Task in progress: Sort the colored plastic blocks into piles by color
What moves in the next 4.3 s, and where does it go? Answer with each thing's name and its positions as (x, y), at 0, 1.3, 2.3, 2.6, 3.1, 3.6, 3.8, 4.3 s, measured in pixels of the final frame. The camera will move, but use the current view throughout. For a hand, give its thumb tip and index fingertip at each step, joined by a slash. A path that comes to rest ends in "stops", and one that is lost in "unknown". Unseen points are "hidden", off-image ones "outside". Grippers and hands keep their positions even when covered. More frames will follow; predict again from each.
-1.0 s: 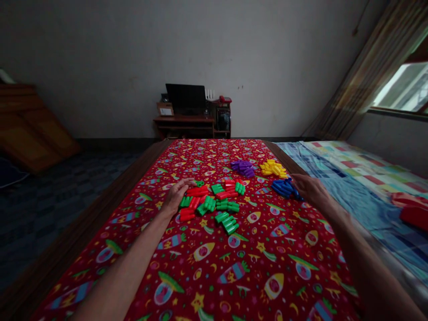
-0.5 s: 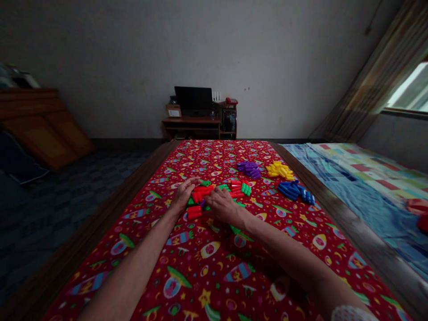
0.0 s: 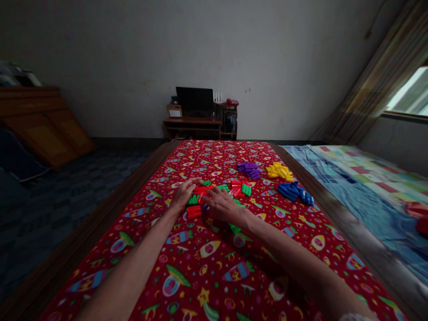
purple plastic block: (205, 206) (254, 159) hidden hidden hidden hidden hidden hidden
green plastic block: (246, 190) (246, 190) (236, 200) (232, 203) (237, 201) (255, 191) (255, 191) hidden
green plastic block: hidden (255, 209) (255, 209) (241, 225) (245, 223) (243, 220) (241, 218) hidden
green plastic block: (236, 206) (236, 206) (236, 206) (230, 226) (258, 195) stops
green plastic block: (223, 188) (223, 188) (223, 188) (214, 197) stops
green plastic block: (207, 184) (207, 184) (207, 182) (220, 184) stops
green plastic block: (227, 196) (227, 196) (227, 196) (217, 214) (214, 225) stops
wide green plastic block: (235, 227) (235, 227) (235, 227) (237, 243) stops
green plastic block: hidden (223, 209) (223, 209) (220, 225) (222, 228) stops
green plastic block: (229, 217) (229, 217) (229, 217) (219, 239) stops
red plastic block: (236, 186) (236, 186) (234, 185) (223, 193) (228, 194) stops
left hand: (197, 185)/(201, 180) (204, 183)/(206, 182) (203, 185)/(205, 180) (205, 186)/(212, 190) (207, 191)/(211, 192) stops
right hand: (210, 205)/(205, 200) (252, 161)/(251, 162) (238, 187)/(235, 182) (223, 206)/(219, 195) (238, 207)/(234, 202) (242, 221)/(240, 214) (244, 220)/(240, 215) (245, 200)/(242, 197)

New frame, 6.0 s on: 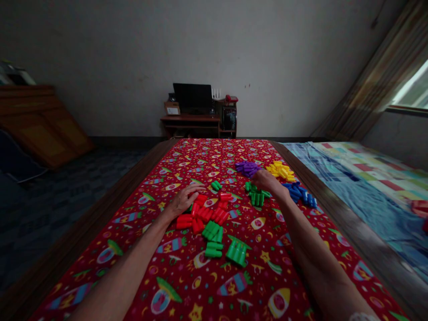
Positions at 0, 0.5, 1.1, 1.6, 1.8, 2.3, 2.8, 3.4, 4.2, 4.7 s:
green plastic block: (216, 186) (213, 187) (252, 186) hidden hidden hidden hidden hidden hidden hidden
green plastic block: (190, 208) (190, 208) (190, 208) (184, 206) (182, 207) (248, 190) (249, 198) hidden hidden hidden
green plastic block: (210, 231) (210, 231) (210, 231) (210, 231) (210, 231) (210, 231) (209, 229) (251, 192) hidden hidden
wide green plastic block: (237, 252) (237, 252) (237, 252) (237, 252) (237, 252) (237, 252) (237, 252) (237, 252) (234, 248) (257, 195)
left hand: (200, 193)/(205, 194) (197, 191)/(203, 192) (197, 191)/(202, 191) (179, 177)/(191, 175) (178, 176)/(192, 176) (183, 178)/(194, 182) (184, 179)/(194, 184) (185, 180)/(196, 184) (212, 205)/(215, 204) unknown
right hand: (256, 181)/(254, 183) (215, 188)/(213, 187) (259, 181)/(261, 188) (187, 207)/(187, 202) (184, 207)/(184, 203) (249, 187)/(249, 190) (219, 225)/(216, 226) (249, 188)/(246, 188) (241, 258)/(228, 241) (254, 201)/(251, 193)

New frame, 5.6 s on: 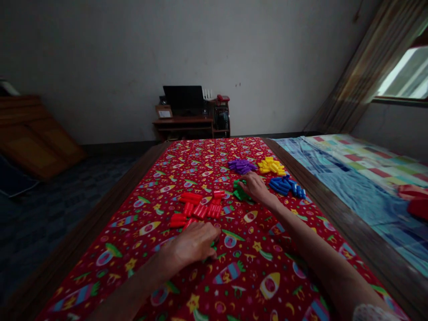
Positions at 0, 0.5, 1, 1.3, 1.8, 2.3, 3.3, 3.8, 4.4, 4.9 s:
green plastic block: (217, 211) (221, 195) (248, 186) hidden hidden hidden hidden hidden hidden hidden
red plastic block: (219, 194) (219, 194) (219, 194) (216, 194) (273, 198) (286, 209) (286, 209) (286, 209) hidden hidden
left hand: (213, 248)/(215, 244) (217, 192)/(215, 195) (205, 197)/(205, 190) (201, 200)/(201, 194) (204, 198)/(202, 196) (204, 197)/(201, 196) (201, 202)/(204, 193) (201, 203)/(203, 196) (204, 205)/(205, 195) (210, 208)/(210, 205)
right hand: (240, 182)/(240, 180) (218, 199)/(214, 196) (244, 188)/(241, 187) (220, 196)/(214, 197) (274, 201)/(267, 198) (245, 211)/(239, 209) (248, 214)/(239, 209) (246, 209)/(243, 213) (260, 208)/(256, 205) (244, 211)/(239, 203)

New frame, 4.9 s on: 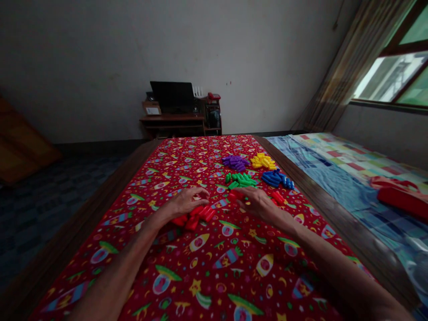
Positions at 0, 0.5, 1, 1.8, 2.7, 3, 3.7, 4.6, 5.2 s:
red plastic block: (179, 220) (179, 220) hidden hidden hidden hidden hidden (185, 214) (232, 224)
left hand: (207, 201)/(207, 199) (200, 206)/(198, 203) (223, 208)/(222, 196) (219, 207)/(221, 198) (207, 214)/(209, 210) (209, 213)/(210, 209) (227, 218)/(228, 212) (188, 218)/(191, 208) (240, 231)/(236, 214)

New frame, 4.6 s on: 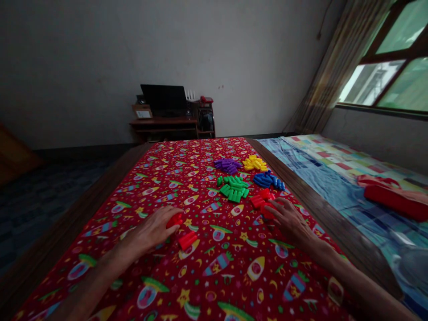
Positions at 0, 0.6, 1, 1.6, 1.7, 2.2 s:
red plastic block: (175, 220) (219, 230) hidden hidden hidden hidden
pile of red blocks: (263, 202) (263, 202) (263, 202) (263, 202) (271, 205) (270, 203)
left hand: (177, 225)/(182, 213) (229, 235)/(227, 218) unknown
right hand: (271, 218)/(263, 210) (230, 252)/(221, 233) (270, 202)/(265, 201) (277, 241)/(263, 233) (281, 227)/(272, 216) (281, 196)/(275, 189)

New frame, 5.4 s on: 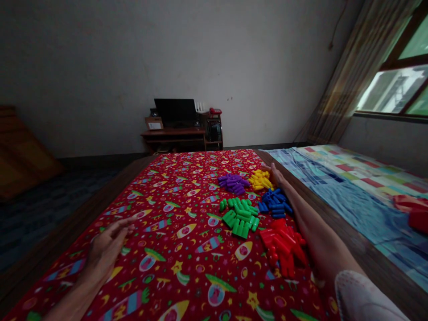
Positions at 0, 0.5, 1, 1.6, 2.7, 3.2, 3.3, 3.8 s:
pile of purple blocks: (233, 183) (217, 184) (204, 192) (183, 206) hidden hidden hidden hidden
pile of yellow blocks: hidden (233, 182) (223, 192) (212, 210) (212, 210) (133, 224) (128, 226) (136, 219)
pile of blue blocks: (275, 202) (256, 204) (251, 208) (253, 208) (253, 208) (187, 198) (186, 198) (174, 197)
pile of green blocks: (240, 216) (235, 216) (232, 220) (229, 237) (229, 237) (136, 278) (133, 281) (147, 272)
pile of red blocks: (284, 245) (274, 245) (273, 248) (280, 243) (218, 231) (161, 229) (153, 232) (165, 222)

